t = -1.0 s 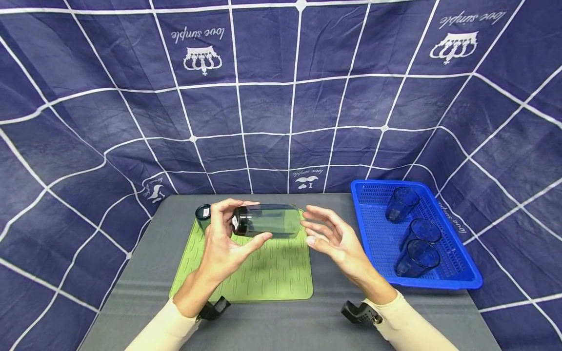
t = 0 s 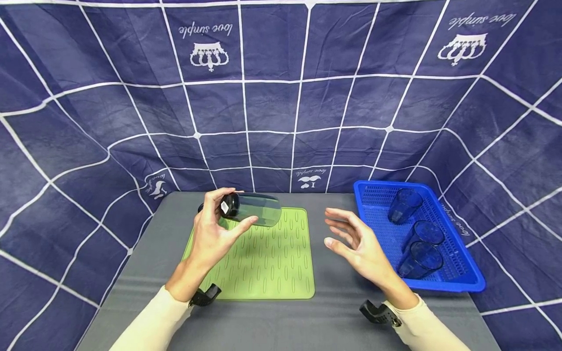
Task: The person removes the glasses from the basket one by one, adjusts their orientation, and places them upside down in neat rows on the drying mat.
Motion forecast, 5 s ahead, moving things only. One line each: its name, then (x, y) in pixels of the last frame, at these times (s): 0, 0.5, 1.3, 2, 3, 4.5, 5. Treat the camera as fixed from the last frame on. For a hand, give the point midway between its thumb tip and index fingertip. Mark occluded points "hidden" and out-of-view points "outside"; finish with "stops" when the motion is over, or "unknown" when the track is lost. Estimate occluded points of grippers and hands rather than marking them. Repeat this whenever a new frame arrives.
dark translucent drinking glass: (252, 209) (249, 206) (248, 207) (247, 212) (247, 218) stops
left hand: (238, 206) (239, 201) (242, 202) (242, 205) (245, 211) (251, 211) (251, 212)
right hand: (325, 228) (339, 228) (357, 227) (370, 226) (394, 225) (416, 232) (420, 239)

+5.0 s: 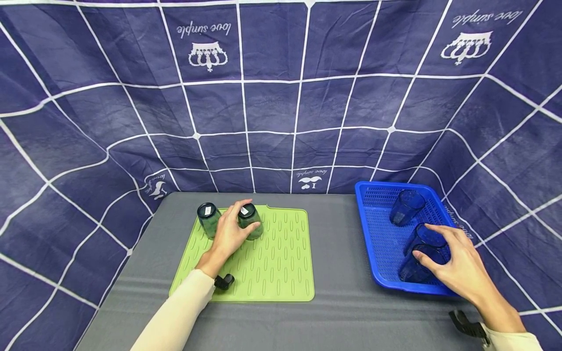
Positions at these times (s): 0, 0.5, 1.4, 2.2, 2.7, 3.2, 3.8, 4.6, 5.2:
right hand: (423, 242) (420, 249) (423, 259) (423, 259) (423, 259) (423, 260) (423, 260) (422, 254) (422, 249)

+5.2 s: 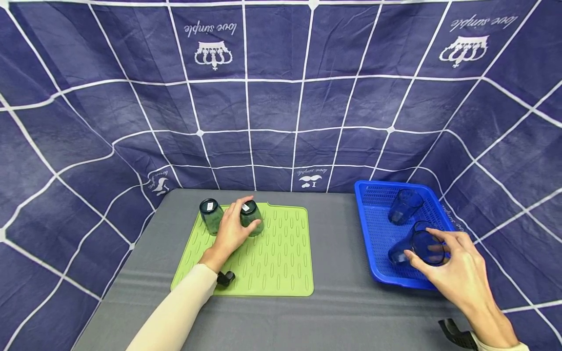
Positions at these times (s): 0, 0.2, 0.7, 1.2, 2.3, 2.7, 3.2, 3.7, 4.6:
dark translucent drinking glass: (416, 251) (414, 246) (405, 244) (389, 239) (360, 223) (351, 219) (342, 218) (336, 217) (323, 217)
left hand: (252, 210) (251, 210) (251, 210) (251, 211) (250, 208) (252, 204) (258, 202) (266, 203) (280, 208)
right hand: (419, 245) (419, 243) (412, 241) (395, 236) (368, 219) (359, 216) (350, 213) (346, 212) (336, 214)

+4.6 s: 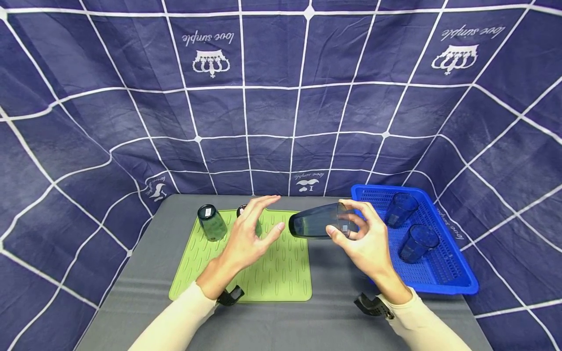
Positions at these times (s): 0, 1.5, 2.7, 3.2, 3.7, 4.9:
dark translucent drinking glass: (321, 221) (298, 227) (299, 230) (298, 230) (297, 230) (293, 232)
left hand: (278, 213) (292, 229) (294, 235) (294, 235) (289, 236) (285, 235)
right hand: (333, 218) (316, 223) (319, 227) stops

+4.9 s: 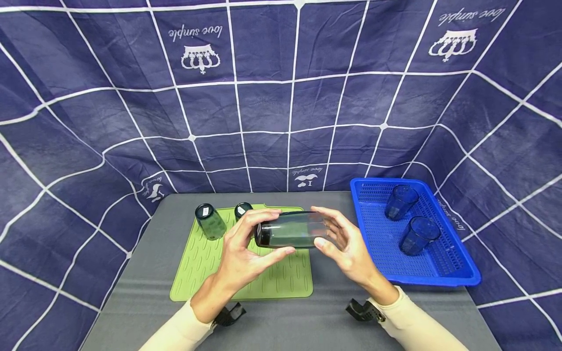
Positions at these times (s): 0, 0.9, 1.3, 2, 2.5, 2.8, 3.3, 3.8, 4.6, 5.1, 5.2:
dark translucent drinking glass: (289, 230) (275, 224) (271, 221) (264, 215) (264, 215) (262, 215) (261, 217) (263, 215) (273, 214) stops
left hand: (281, 234) (265, 228) (260, 223) (255, 214) (256, 212) (254, 212) (254, 214) (259, 211) (271, 209) stops
right hand: (314, 226) (333, 221) (345, 221) (365, 218) (373, 216) (379, 215) (387, 213) (397, 210) (411, 208) stops

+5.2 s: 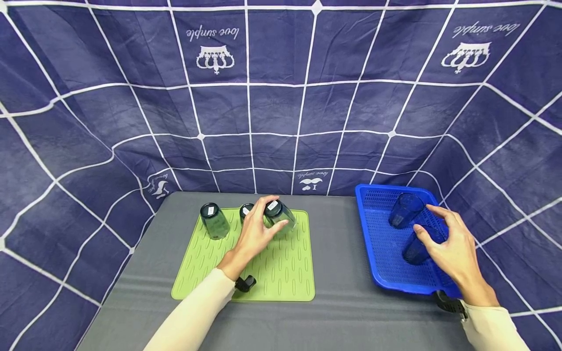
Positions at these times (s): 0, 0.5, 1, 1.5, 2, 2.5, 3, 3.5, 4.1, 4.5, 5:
dark translucent drinking glass: (280, 215) (281, 216) (286, 218) (288, 219) (293, 219) stops
dark translucent drinking glass: (422, 245) (422, 245) (422, 245) (422, 245) (423, 245) (422, 244) (421, 244) (421, 244) (421, 245) (421, 243) (420, 233)
left hand: (279, 210) (282, 211) (288, 212) (291, 212) (295, 212) stops
right hand: (423, 216) (426, 220) (429, 224) (426, 230) (426, 233) (419, 235) (420, 236) (420, 236) (419, 236) (420, 235) (418, 227)

